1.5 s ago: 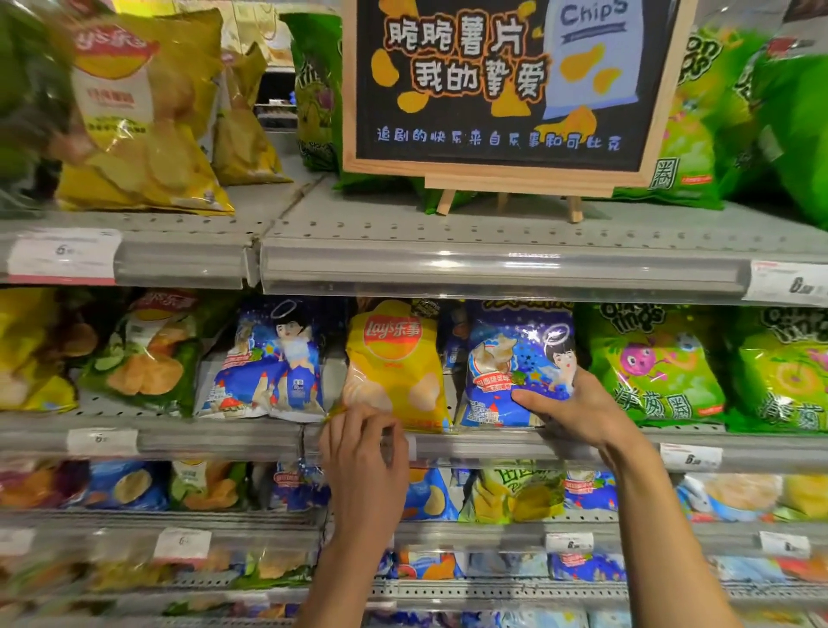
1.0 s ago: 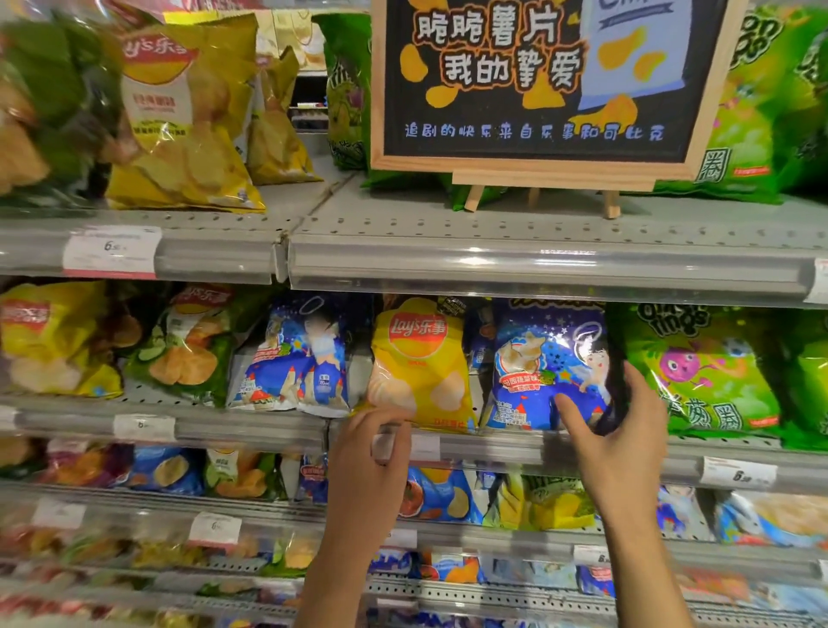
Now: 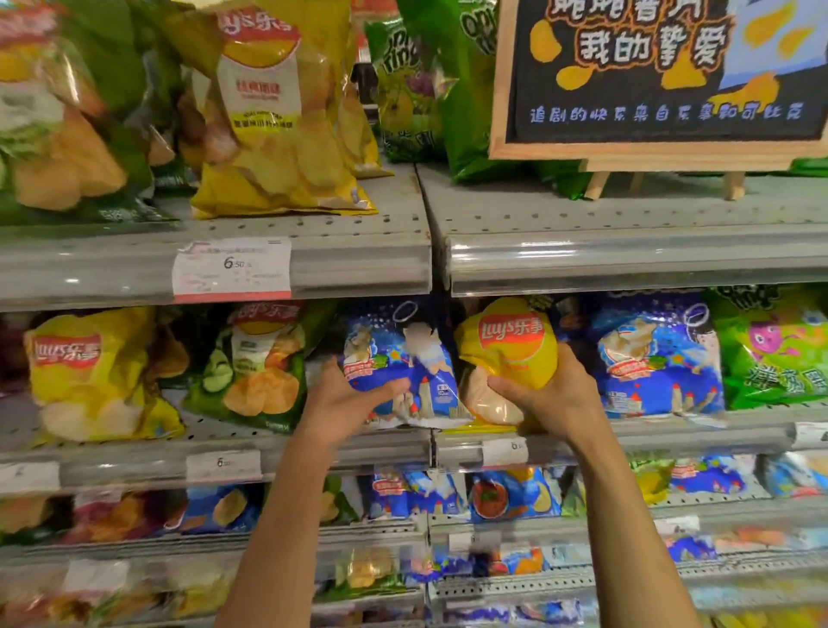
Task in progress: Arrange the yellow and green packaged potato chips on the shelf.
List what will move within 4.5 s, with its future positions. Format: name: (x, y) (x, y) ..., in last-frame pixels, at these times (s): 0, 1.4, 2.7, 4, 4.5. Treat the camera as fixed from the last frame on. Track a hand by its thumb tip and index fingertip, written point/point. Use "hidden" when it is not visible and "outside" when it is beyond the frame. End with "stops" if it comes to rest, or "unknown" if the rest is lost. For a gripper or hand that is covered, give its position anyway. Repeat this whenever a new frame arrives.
blue and white snack bag: (399, 365) (515, 361) stops
yellow Lay's chip bag: (506, 363) (686, 386) (361, 367) (239, 364) (239, 364)
left hand: (404, 387)/(388, 370) (529, 391)/(478, 351) (265, 443)/(264, 443) (32, 398)/(44, 394) (71, 401)/(73, 359)
right hand: (486, 380)/(533, 352) (656, 426)/(675, 387) (368, 392)/(413, 355) (260, 382)/(300, 355) (217, 360)/(282, 359)

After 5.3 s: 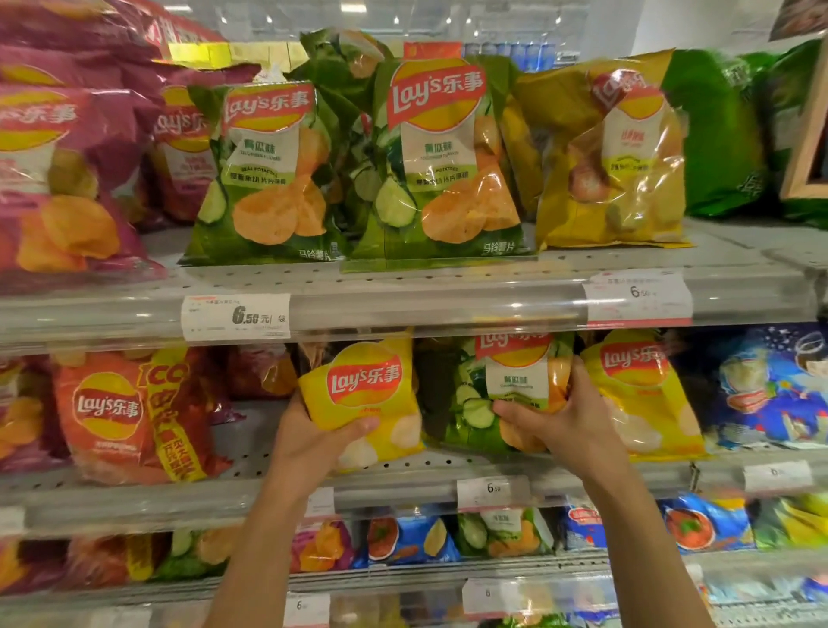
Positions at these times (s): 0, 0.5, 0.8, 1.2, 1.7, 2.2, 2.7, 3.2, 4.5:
yellow Lay's chip bag: (364, 401) (485, 400) (517, 398) (497, 389) stops
green cucumber Lay's chip bag: (507, 392) (646, 412) (687, 424) (563, 429) (413, 406) (375, 406) (386, 406) (389, 394) (464, 394)
red Lay's chip bag: (132, 414) (132, 414) (132, 414) (132, 414) (132, 414) (132, 414) (132, 414) (132, 414) (170, 412)
pink tomato Lay's chip bag: (19, 414) (19, 414) (19, 414) (19, 414) (19, 414) (19, 414) (19, 414) (19, 414) (35, 408)
left hand: (374, 423)/(344, 387) (498, 419)/(464, 389) (533, 414)/(505, 393) (445, 400)/(436, 401) (287, 472)/(292, 482) (270, 484)/(281, 483) (285, 485)/(290, 482) (287, 483)/(290, 481) (5, 415)/outside
right hand: (494, 412)/(531, 362) (619, 446)/(654, 427) (659, 465)/(686, 440) (555, 477)/(571, 432) (387, 434)/(421, 397) (340, 428)/(377, 385) (352, 432)/(398, 396) (357, 428)/(421, 379) (71, 452)/(192, 377)

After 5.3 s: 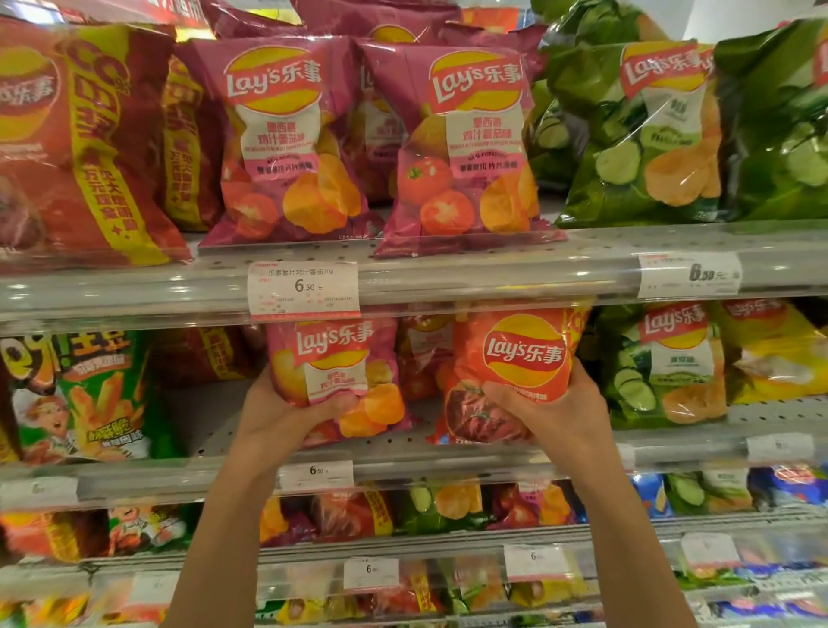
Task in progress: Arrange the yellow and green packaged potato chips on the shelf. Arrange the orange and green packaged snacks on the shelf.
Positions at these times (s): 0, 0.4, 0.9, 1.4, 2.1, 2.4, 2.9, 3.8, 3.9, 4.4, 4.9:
red Lay's chip bag: (514, 373) (602, 387) (564, 418) (352, 425) (295, 384) (286, 383) (277, 382) (193, 391) stops
pink tomato Lay's chip bag: (339, 379) (443, 370) (443, 376) (502, 372) stops
green potato stick bag: (80, 396) (80, 396) (80, 396) (80, 396) (80, 396) (80, 396) (80, 396) (80, 396) (80, 396) (89, 392) (129, 391)
left hand: (355, 403)/(319, 360) (464, 404)/(416, 357) (451, 406)/(427, 396) (225, 466)/(223, 456) (222, 495)/(218, 467) (237, 497)/(222, 463) (227, 497)/(218, 456) outside outside outside outside
right hand: (491, 389)/(530, 353) (571, 421)/(612, 379) (542, 473)/(567, 409) (317, 490)/(387, 415) (270, 404)/(329, 362) (258, 401)/(328, 361) (249, 416)/(327, 377) (160, 433)/(198, 416) (115, 439)/(165, 419) (23, 427)/(87, 387) (13, 424)/(139, 374)

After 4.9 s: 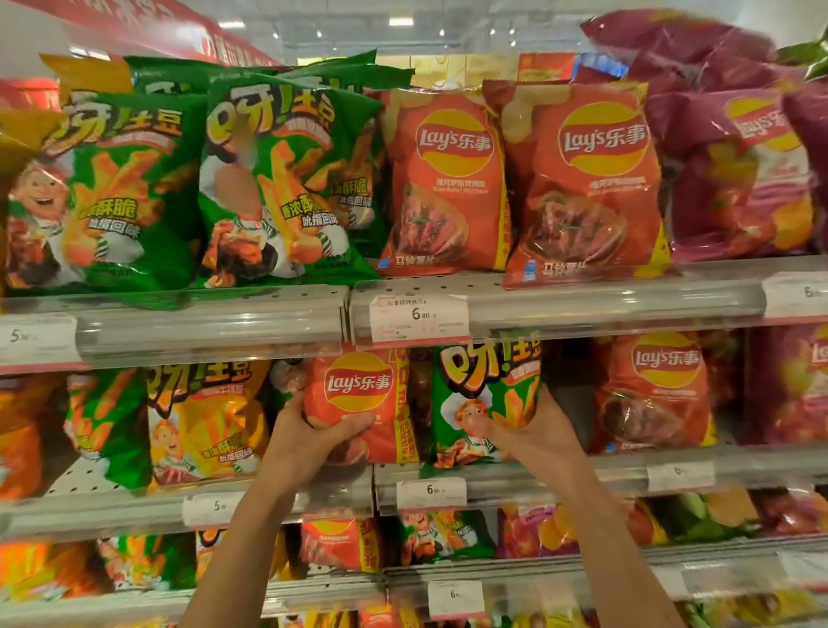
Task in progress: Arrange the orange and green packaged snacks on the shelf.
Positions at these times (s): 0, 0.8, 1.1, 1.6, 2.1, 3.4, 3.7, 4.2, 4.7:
red Lay's chip bag: (361, 407) (459, 402) (471, 401) (431, 407) stops
green potato stick bag: (486, 399) (619, 415) (608, 430) (516, 454) (325, 467) (346, 407) stops
left hand: (369, 422)/(340, 390) (472, 425)/(429, 383) (490, 418)/(433, 390) (406, 467)/(380, 457) (188, 501)/(164, 481) (196, 517)/(165, 492) (187, 521)/(161, 490) (82, 528)/(99, 496) (66, 430)/(61, 387)
right hand: (466, 425)/(499, 382) (599, 442)/(630, 404) (590, 472)/(614, 422) (505, 520)/(532, 449) (287, 523)/(356, 461) (318, 423)/(361, 383) (324, 429)/(385, 411) (264, 455)/(313, 433) (161, 440)/(241, 404)

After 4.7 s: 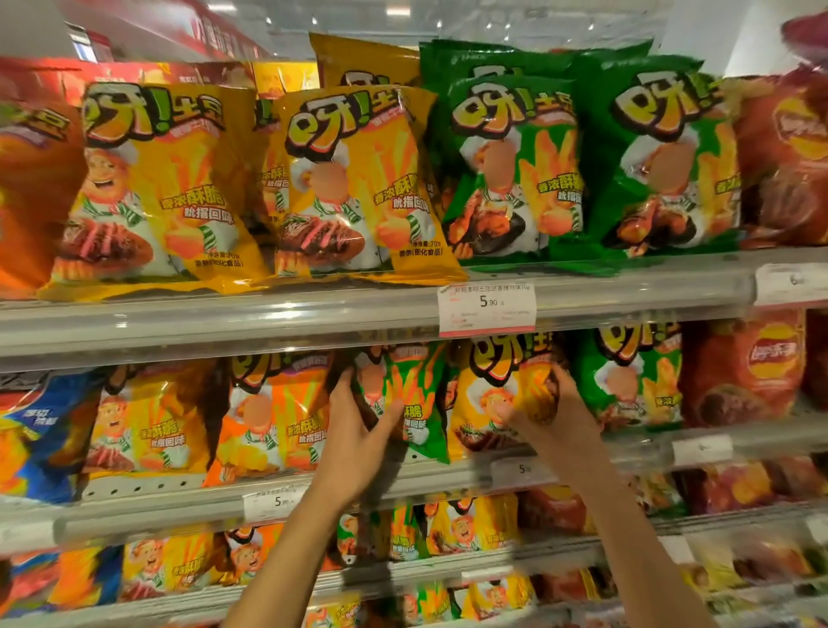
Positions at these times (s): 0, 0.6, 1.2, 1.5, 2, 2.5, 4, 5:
green potato stick bag: (402, 395) (404, 399) (395, 401) (385, 403) (394, 404) (501, 388) (516, 387) (516, 387)
yellow potato stick bag: (502, 392) (508, 390) (506, 389) (501, 391) (566, 435) (676, 445) (388, 425) (377, 402)
left hand: (402, 400)/(354, 363) (410, 401)/(385, 380) (414, 411)/(398, 394) (401, 414)/(383, 391) (408, 406)/(386, 394) (523, 402)/(492, 375) (230, 502)/(208, 479) (240, 510)/(212, 480)
right hand: (491, 407)/(527, 375) (490, 405)/(510, 389) (484, 400)/(510, 400) (477, 385)/(498, 383) (555, 453)/(575, 446) (677, 496)/(654, 455) (358, 450)/(389, 441) (355, 424)/(394, 391)

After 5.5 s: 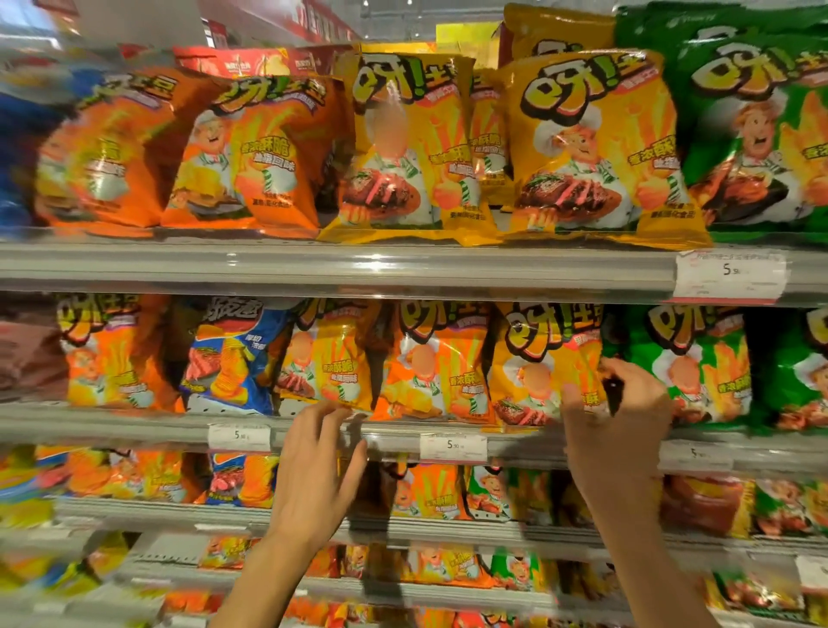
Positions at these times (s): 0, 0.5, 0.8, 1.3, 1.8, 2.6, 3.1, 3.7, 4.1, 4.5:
yellow potato stick bag: (326, 357) (335, 360) (338, 359) (326, 362) (333, 362) (432, 363) (377, 371) (411, 362) stops
orange potato stick bag: (436, 361) (432, 362) (440, 365) (436, 366) (422, 382) (572, 406) (443, 410) (331, 356) stops
left hand: (364, 440)/(352, 413) (311, 368)/(284, 336) (323, 350)/(308, 338) (316, 360)/(315, 351) (327, 369)/(325, 350) (438, 371)/(411, 343) (372, 376)/(381, 371) (210, 448)/(206, 417) (221, 454)/(213, 417) (219, 458)/(213, 418)
right hand: (568, 379)/(599, 366) (430, 367)/(466, 352) (424, 361)/(461, 348) (417, 373)/(428, 356) (404, 389)/(421, 378) (549, 453)/(575, 421) (411, 462)/(453, 413) (303, 364)/(347, 343) (300, 369)/(355, 345) (294, 380)/(344, 362)

